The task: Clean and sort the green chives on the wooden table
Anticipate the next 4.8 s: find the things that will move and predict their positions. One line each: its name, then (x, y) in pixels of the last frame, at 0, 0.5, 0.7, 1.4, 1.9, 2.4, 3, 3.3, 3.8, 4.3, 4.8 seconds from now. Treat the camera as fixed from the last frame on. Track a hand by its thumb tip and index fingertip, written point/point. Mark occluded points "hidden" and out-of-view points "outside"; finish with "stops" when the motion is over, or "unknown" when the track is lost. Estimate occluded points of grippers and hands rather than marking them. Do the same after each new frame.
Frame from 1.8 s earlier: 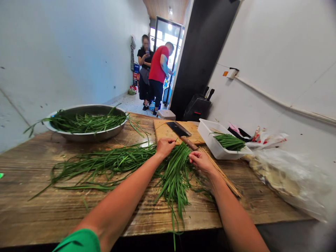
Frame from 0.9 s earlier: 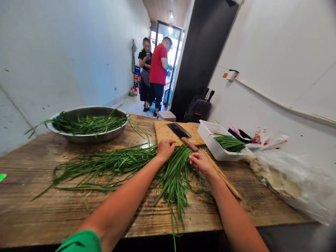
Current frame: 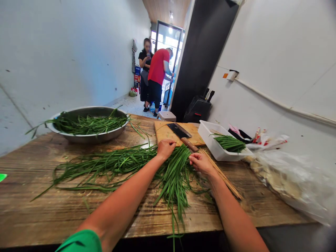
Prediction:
bunch of green chives on a skewer: (176, 173) (176, 174) (176, 173) (176, 173) (187, 162) (190, 171) (185, 169) (189, 168) (182, 169) stops
short chive stalk: hidden hidden hidden hidden hidden hidden hidden hidden (165, 145) (177, 142) (180, 141)
left hand: (175, 144)/(177, 144) (175, 144)/(177, 143) (175, 144)/(178, 143) (180, 148)/(182, 150) (179, 146)/(180, 147) (182, 185)/(183, 183) (146, 156)/(151, 150) (152, 144)/(154, 143) (165, 146)/(165, 147) (179, 144)/(178, 145) (182, 141)/(182, 142)
right hand: (188, 157)/(190, 160) (188, 157)/(190, 160) (188, 157)/(190, 160) (188, 156)/(190, 159) (207, 152)/(207, 154) (204, 158)/(207, 161) (202, 155)/(205, 159) (208, 156)/(209, 159) (198, 155)/(200, 158) (195, 154)/(196, 157) (194, 154)/(196, 157)

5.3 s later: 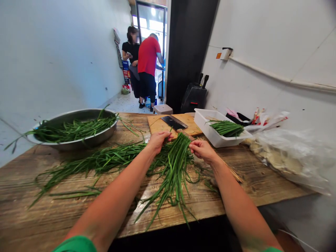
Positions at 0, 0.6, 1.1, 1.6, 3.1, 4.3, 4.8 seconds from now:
short chive stalk: (170, 132) (145, 115) hidden hidden hidden hidden hidden
left hand: (172, 134)/(172, 135) (140, 111)/(144, 110) (129, 147)/(132, 145) (136, 148)/(138, 149) (169, 139)/(168, 138) (170, 136)/(170, 133) (161, 139)/(164, 136)

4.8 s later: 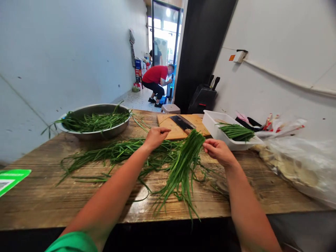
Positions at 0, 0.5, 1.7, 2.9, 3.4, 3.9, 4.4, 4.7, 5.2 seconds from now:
bunch of green chives on a skewer: (186, 160) (199, 159) (182, 170) (182, 169) (181, 169) (181, 168) (183, 169) stops
left hand: (171, 136)/(173, 134) (169, 147)/(169, 147) (174, 139)/(174, 138) (175, 138)/(176, 137) (175, 138)/(176, 137) (176, 139)/(177, 140) (144, 145)/(139, 146) (139, 144)/(138, 142) (151, 141)/(150, 142)
right hand: (204, 144)/(205, 148) (216, 144)/(216, 147) (191, 150)/(195, 155) (191, 150)/(194, 155) (191, 150)/(194, 155) (191, 149)/(194, 154) (195, 150)/(197, 153) stops

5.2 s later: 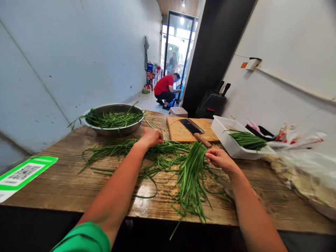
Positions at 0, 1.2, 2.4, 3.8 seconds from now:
left hand: (162, 141)/(161, 142) (187, 140)/(185, 140) (188, 144)/(190, 143) (178, 152)/(179, 152)
right hand: (205, 154)/(208, 159) (202, 153)/(204, 158) (201, 153)/(203, 159) (215, 153)/(215, 157)

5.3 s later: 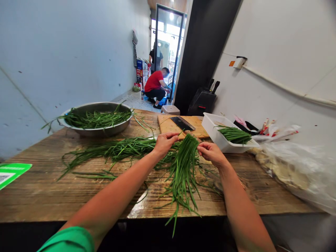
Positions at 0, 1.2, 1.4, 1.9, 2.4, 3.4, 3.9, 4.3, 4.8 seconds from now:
left hand: (180, 137)/(180, 133) (179, 137)/(179, 135) (177, 136)/(178, 135) (178, 136)/(179, 136) (178, 136)/(179, 136) (181, 142)/(183, 139) (169, 145)/(168, 143) (172, 143)/(173, 143) (179, 138)/(180, 139)

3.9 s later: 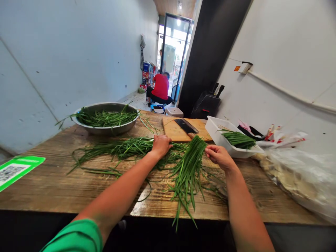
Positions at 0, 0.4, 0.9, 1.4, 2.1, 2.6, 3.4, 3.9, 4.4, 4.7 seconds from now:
bunch of green chives on a skewer: (190, 165) (189, 166) (188, 166) (187, 165) (187, 165) (196, 150) (188, 168) (186, 166) stops
left hand: (173, 146)/(172, 144) (176, 144)/(176, 144) (183, 139)/(184, 140) (184, 138)/(185, 137) (187, 142)/(188, 140) (164, 139)/(166, 139) (176, 148)/(176, 149) (181, 138)/(181, 143) stops
right hand: (205, 150)/(206, 152) (203, 151)/(206, 155) (200, 151)/(203, 155) (199, 151)/(202, 155) (199, 151)/(201, 155) (216, 145)/(216, 147) (200, 153)/(203, 157) (199, 151)/(200, 156) stops

